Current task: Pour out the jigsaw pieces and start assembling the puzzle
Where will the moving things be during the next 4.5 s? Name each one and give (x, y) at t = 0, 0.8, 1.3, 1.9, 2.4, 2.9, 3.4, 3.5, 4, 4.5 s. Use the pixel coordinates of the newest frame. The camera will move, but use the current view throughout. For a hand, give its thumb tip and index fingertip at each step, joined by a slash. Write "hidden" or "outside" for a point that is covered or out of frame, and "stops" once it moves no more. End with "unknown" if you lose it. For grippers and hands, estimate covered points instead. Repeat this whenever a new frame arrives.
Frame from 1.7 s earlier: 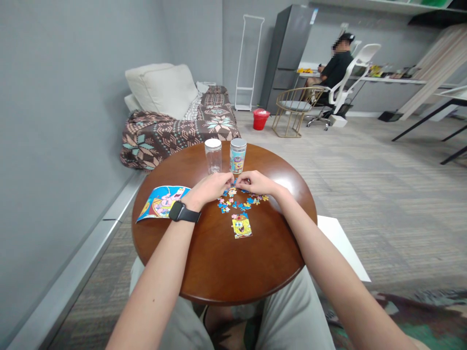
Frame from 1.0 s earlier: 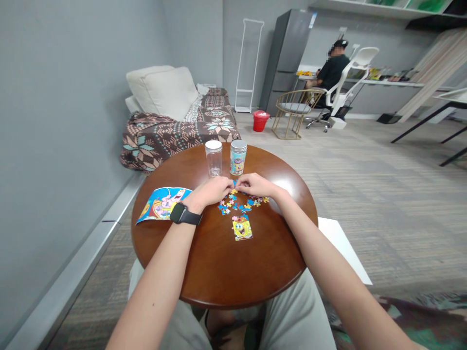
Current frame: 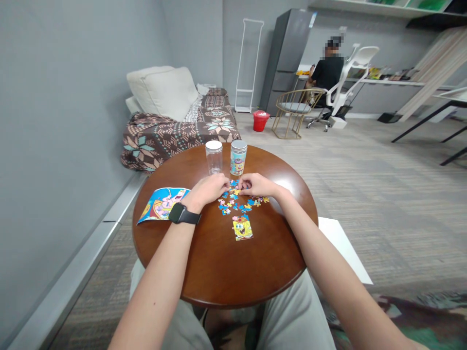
left hand: (226, 189)/(226, 192) (213, 188)/(216, 189) (223, 187)/(221, 190) (222, 185)/(219, 188) (222, 185)/(219, 186) (223, 187)/(226, 188) (223, 187)/(230, 185) (223, 187)/(230, 186) (223, 186)/(226, 189) (225, 187)/(228, 190)
right hand: (240, 194)/(240, 191) (240, 195)/(241, 191) (241, 190)/(241, 190) (248, 183)/(243, 184) (255, 174)/(249, 176) (255, 177)/(248, 177) (251, 184)/(239, 184) (249, 186)/(238, 188) (245, 188)/(234, 190) (244, 186)/(236, 187)

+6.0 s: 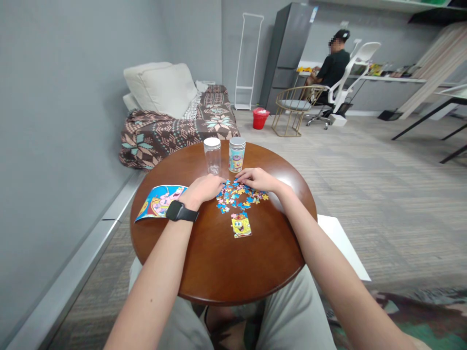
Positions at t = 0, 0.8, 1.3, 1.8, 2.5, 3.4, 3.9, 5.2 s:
pile of loose jigsaw pieces: (240, 195) (243, 193) (247, 191) (250, 190) (252, 191) (243, 191) stops
left hand: (224, 185)/(226, 187) (229, 209)/(228, 188) (237, 203)/(230, 189) (240, 199)/(233, 189) (244, 203)/(240, 190) (220, 181)/(217, 183) (215, 180)/(213, 183) (215, 181)/(212, 183)
right hand: (243, 181)/(236, 185) (251, 173)/(245, 174) (265, 170)/(263, 174) (257, 171)/(257, 177) (257, 169)/(256, 176) (260, 173)/(260, 176) (265, 171)/(265, 178) (258, 173)/(260, 180)

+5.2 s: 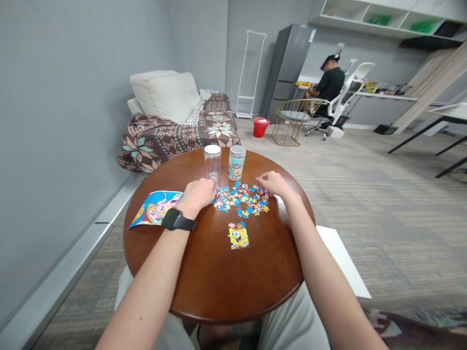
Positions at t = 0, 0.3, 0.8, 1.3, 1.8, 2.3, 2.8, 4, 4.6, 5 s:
right hand: (257, 181)/(259, 188) (247, 187)/(250, 191) (245, 201)/(248, 197) (248, 192)/(244, 191) (245, 192)/(242, 192) (251, 192)/(243, 191) (249, 192)/(245, 193) (246, 191)/(244, 190) (247, 192)/(245, 191) (243, 191)/(240, 188)

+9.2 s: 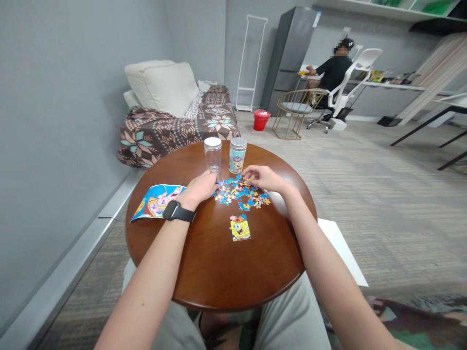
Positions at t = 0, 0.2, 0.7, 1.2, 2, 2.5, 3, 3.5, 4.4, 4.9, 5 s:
left hand: (219, 185)/(217, 183) (220, 186)/(220, 183) (221, 186)/(222, 185) (218, 187)/(224, 183) (221, 188)/(222, 186) (220, 190)/(224, 183) (226, 188)/(230, 182) (226, 191)/(229, 186) (232, 200)/(236, 198) (241, 203)/(239, 200) (241, 201)/(239, 199)
right hand: (249, 184)/(242, 178) (248, 183)/(239, 178) (246, 181)/(236, 180) (248, 180)/(238, 179) (248, 181)/(239, 178) (247, 180)/(239, 179) (246, 183)/(237, 180) (249, 187)/(237, 183) (253, 204)/(240, 201) (251, 210)/(253, 203) (250, 210)/(251, 202)

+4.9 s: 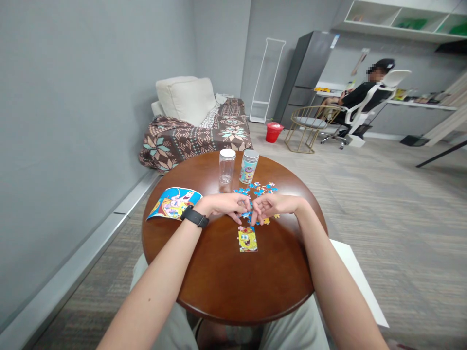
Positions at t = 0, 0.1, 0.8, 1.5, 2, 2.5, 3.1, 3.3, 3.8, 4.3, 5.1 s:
multicolored jigsaw piece: hidden hidden hidden hidden hidden hidden hidden hidden (239, 201) (245, 189) (244, 193)
left hand: (250, 214)/(249, 211) (251, 212)/(249, 210) (234, 197)/(238, 199) (235, 199)/(250, 203) (232, 198)/(245, 201) (219, 195)/(218, 195) (225, 201)/(223, 207) (224, 206)/(224, 212) (231, 207)/(233, 216) (241, 193)/(244, 195) (243, 199)/(244, 191)
right hand: (261, 223)/(262, 216) (260, 222)/(261, 214) (267, 194)/(251, 190) (274, 195)/(258, 192) (268, 212)/(256, 220) (258, 217)/(244, 222) (260, 211)/(248, 214) (264, 218)/(249, 223) (257, 203)/(249, 198) (260, 202)/(251, 197) (243, 198)/(246, 200)

